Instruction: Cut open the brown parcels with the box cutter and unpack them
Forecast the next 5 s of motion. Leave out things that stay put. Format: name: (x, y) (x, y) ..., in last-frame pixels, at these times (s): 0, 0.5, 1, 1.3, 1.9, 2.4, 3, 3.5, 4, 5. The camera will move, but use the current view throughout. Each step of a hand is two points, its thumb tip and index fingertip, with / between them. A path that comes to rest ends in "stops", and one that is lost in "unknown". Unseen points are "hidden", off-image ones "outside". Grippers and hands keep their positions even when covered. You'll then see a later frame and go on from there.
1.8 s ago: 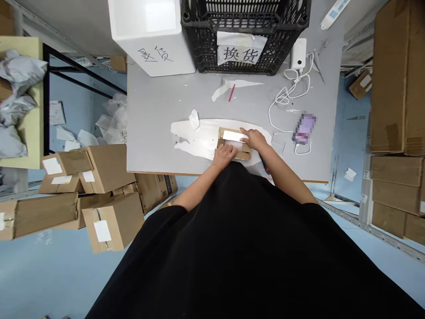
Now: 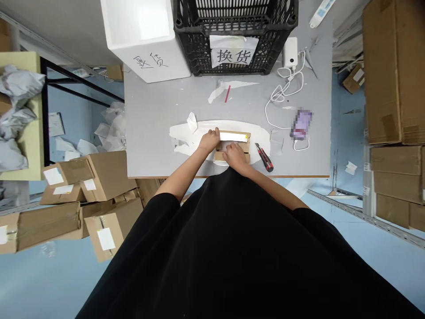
small brown cardboard box: (233, 147) (227, 149) (228, 148) (228, 152) (231, 149) (231, 157) (233, 141) (233, 145) (234, 145) (230, 145)
red and black box cutter: (264, 158) (264, 158) (264, 158) (264, 158) (264, 158) (264, 158) (264, 158) (264, 158) (256, 152) (165, 142)
white foam wrap sheet: (233, 144) (233, 144) (233, 144) (233, 144) (229, 152) (229, 155) hidden hidden hidden hidden
left hand: (215, 138)/(217, 130) (215, 142)/(217, 132) (220, 132)/(216, 134) (220, 136)/(219, 135) (208, 135)/(218, 147) (222, 143)/(221, 150) (223, 149)/(219, 124) (226, 155)/(219, 141) (226, 156)/(219, 130) (224, 156)/(220, 132)
right hand: (225, 152)/(227, 151) (213, 147)/(214, 148) (219, 150)/(220, 154) (236, 148)/(243, 143) (255, 141)/(242, 152) (243, 147)/(240, 155) (243, 147)/(245, 127) (246, 156)/(247, 150) (263, 155)/(266, 152) (231, 149)/(221, 143)

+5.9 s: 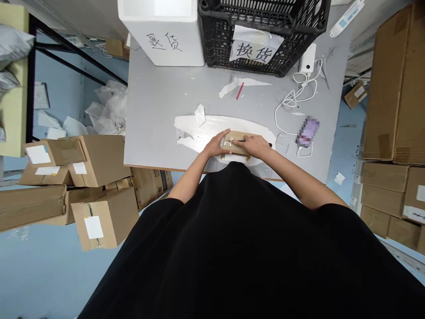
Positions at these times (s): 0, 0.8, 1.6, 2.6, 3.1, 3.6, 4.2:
red and black box cutter: (252, 143) (259, 150) (281, 157) (308, 160) (323, 163) (341, 158) (348, 151)
left hand: (231, 154)/(230, 129) (231, 154)/(230, 129) (231, 155)/(230, 129) (231, 155)/(230, 130) (246, 146)/(250, 136) (248, 143)/(252, 136) (250, 157)/(251, 136)
right hand: (242, 147)/(233, 142) (246, 148)/(237, 141) (261, 149)/(249, 146) (276, 154)/(261, 145) (276, 155)/(271, 144) (269, 153)/(266, 142) (269, 154)/(265, 142)

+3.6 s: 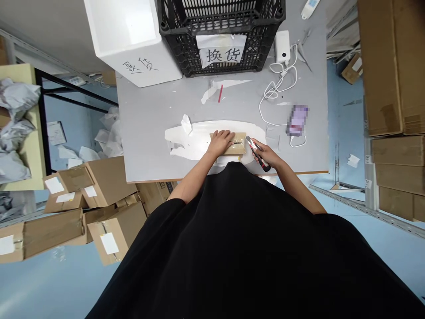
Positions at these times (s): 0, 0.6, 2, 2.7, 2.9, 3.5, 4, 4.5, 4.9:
red and black box cutter: (258, 154) (259, 155) (260, 164) (254, 153) (249, 148) (246, 147) (244, 145) (252, 155) (254, 152)
left hand: (232, 144)/(236, 135) (238, 157)/(235, 135) (237, 157)/(235, 135) (236, 155)/(233, 144) (235, 155)/(232, 145) (226, 136)/(218, 126) (220, 151)/(232, 142) (235, 156)/(229, 133) (232, 157)/(229, 133)
right hand: (254, 150)/(251, 139) (254, 150)/(250, 139) (254, 162)/(249, 152) (251, 146)/(256, 136) (240, 147)/(247, 131) (236, 146)/(244, 131) (235, 147)/(245, 135) (248, 147)/(247, 140) (248, 145)/(246, 136)

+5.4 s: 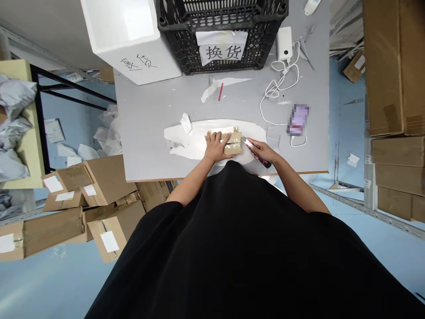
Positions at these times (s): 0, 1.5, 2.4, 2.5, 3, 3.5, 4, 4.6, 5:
left hand: (234, 157)/(230, 134) (234, 154)/(230, 144) (234, 154)/(231, 146) (234, 154)/(233, 146) (230, 162)/(235, 158) (222, 154)/(226, 147) (206, 142)/(212, 136) (210, 132)/(208, 130) (208, 130)/(208, 130)
right hand: (249, 146)/(246, 138) (258, 153)/(257, 149) (234, 141)/(232, 133) (235, 141)/(232, 133) (235, 141)/(233, 131) (232, 148)/(242, 130) (232, 146)/(241, 131) (231, 145)/(239, 137) (246, 140)/(242, 143)

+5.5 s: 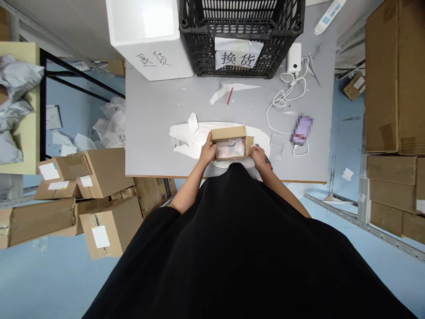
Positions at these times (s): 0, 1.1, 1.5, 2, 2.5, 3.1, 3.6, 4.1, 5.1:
small brown cardboard box: (230, 144) (229, 146) (228, 149) (230, 149) (229, 148) (227, 146) (213, 145) (177, 127) (153, 130)
white foam wrap sheet: (230, 149) (228, 147) (228, 147) (230, 146) (228, 144) (227, 141) (243, 139) (232, 148) (227, 148)
small pink product box: hidden hidden hidden hidden hidden hidden (247, 139) (239, 147) (233, 148)
left hand: (214, 146)/(210, 133) (226, 146)/(225, 146) (224, 152)/(219, 143) (232, 154)/(218, 143) (229, 150)/(218, 144) (217, 134)/(220, 139) (212, 158)/(213, 157) (178, 141)/(180, 141) (227, 156)/(226, 151)

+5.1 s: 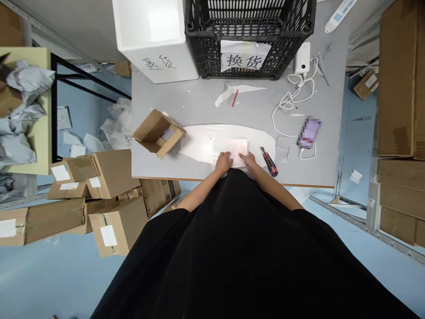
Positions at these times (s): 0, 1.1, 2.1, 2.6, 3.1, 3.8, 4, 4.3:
white foam wrap sheet: (232, 152) (223, 149) (234, 150) (233, 156) (238, 155) (245, 157) stops
small pink product box: (238, 152) (225, 147) (227, 149) (215, 154) (219, 152) (212, 156) stops
left hand: (231, 159)/(231, 155) (225, 156)/(223, 153) (235, 158)/(225, 151) (211, 161)/(208, 148) (230, 160)/(218, 152) (206, 160)/(205, 152) (220, 158)/(210, 153) (222, 161)/(210, 151)
right hand: (237, 154)/(239, 152) (223, 147)/(220, 153) (240, 157)/(243, 157) unknown

